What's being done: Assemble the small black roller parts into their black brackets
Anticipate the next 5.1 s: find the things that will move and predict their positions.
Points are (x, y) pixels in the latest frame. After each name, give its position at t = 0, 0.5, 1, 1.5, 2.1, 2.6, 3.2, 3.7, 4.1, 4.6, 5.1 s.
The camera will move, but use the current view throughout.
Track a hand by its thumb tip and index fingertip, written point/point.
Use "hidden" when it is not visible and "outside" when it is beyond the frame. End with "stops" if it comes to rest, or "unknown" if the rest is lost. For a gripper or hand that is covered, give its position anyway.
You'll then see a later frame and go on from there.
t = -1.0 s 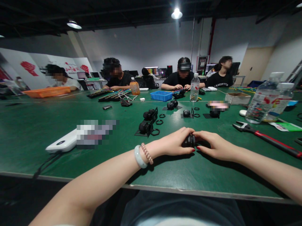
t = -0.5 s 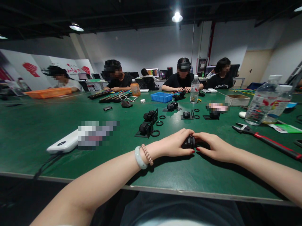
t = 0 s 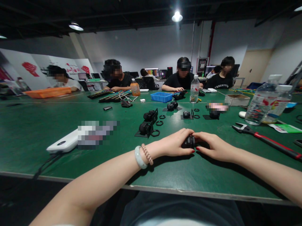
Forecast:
right hand: (199, 149)/(190, 138) (199, 150)/(191, 140) (199, 150)/(190, 140) (199, 150)/(190, 140) (198, 149)/(190, 139) (199, 149)/(192, 142) (197, 151)/(191, 138) (196, 152)/(193, 139) (196, 149)/(193, 141) (196, 150)/(194, 143) (196, 150)/(191, 141)

